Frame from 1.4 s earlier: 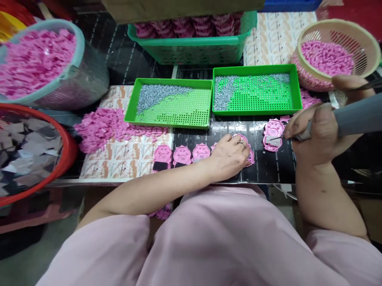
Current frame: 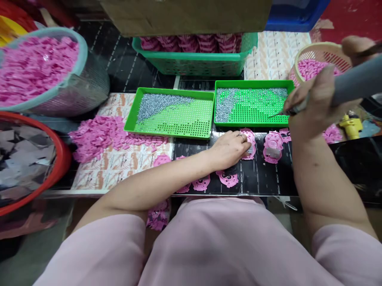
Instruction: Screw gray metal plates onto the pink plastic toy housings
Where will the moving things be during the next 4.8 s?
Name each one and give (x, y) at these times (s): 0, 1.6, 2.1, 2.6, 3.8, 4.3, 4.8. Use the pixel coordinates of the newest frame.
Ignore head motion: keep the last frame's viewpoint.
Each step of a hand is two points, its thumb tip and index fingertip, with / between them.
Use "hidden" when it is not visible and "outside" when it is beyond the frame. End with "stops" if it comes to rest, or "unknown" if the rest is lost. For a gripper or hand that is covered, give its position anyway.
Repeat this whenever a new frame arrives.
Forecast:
gray electric screwdriver: (346, 87) (327, 128) (329, 96) (330, 71) (313, 131) (308, 137) (331, 74)
right hand: (325, 70)/(328, 74) (302, 119)/(300, 118) unknown

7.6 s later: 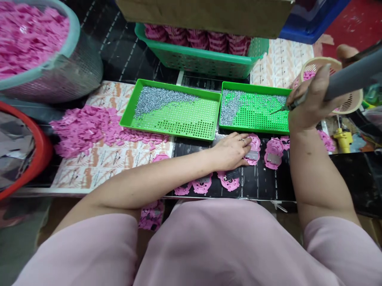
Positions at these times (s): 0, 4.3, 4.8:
pink toy housing with dark plate: (229, 180) (231, 174) (231, 164)
left hand: (249, 162)/(250, 146) (234, 172)/(233, 160) (232, 172)/(230, 164)

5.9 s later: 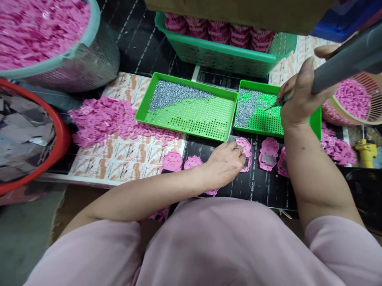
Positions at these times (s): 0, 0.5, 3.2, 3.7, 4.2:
gray electric screwdriver: (331, 71) (335, 133) (330, 184) (342, 121) (350, 81)
right hand: (315, 60)/(315, 56) outside/(319, 144) (306, 178)/(303, 175) unknown

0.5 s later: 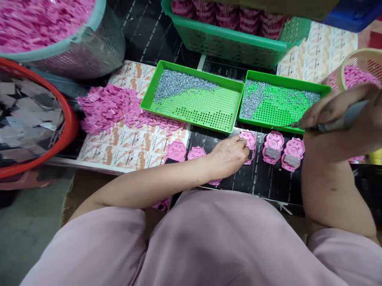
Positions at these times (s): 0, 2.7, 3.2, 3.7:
gray electric screwdriver: (349, 118) (340, 169) (357, 107) (369, 66)
right hand: outside/(330, 132) (314, 164)/(311, 161) unknown

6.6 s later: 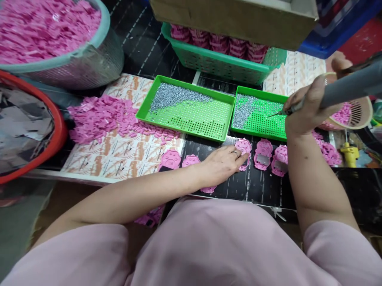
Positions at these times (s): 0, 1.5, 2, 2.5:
gray electric screwdriver: (340, 91) (336, 84) (328, 123) (310, 181)
left hand: (239, 168)/(246, 156) (238, 169)/(244, 157) (239, 154)/(243, 144) (239, 162)/(236, 159)
right hand: (323, 74)/(317, 80) (322, 69)/(321, 70) (350, 94)/(309, 118) (349, 182)/(300, 184)

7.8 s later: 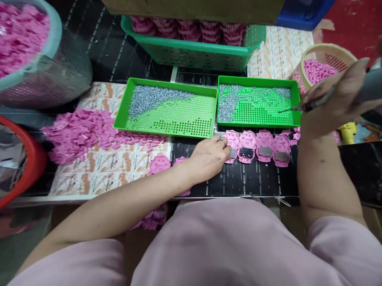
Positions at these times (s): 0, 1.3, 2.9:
gray electric screwdriver: (355, 89) (292, 138) (340, 68)
right hand: (354, 56)/(357, 68) (307, 124)/(283, 146) (321, 46)/(320, 49)

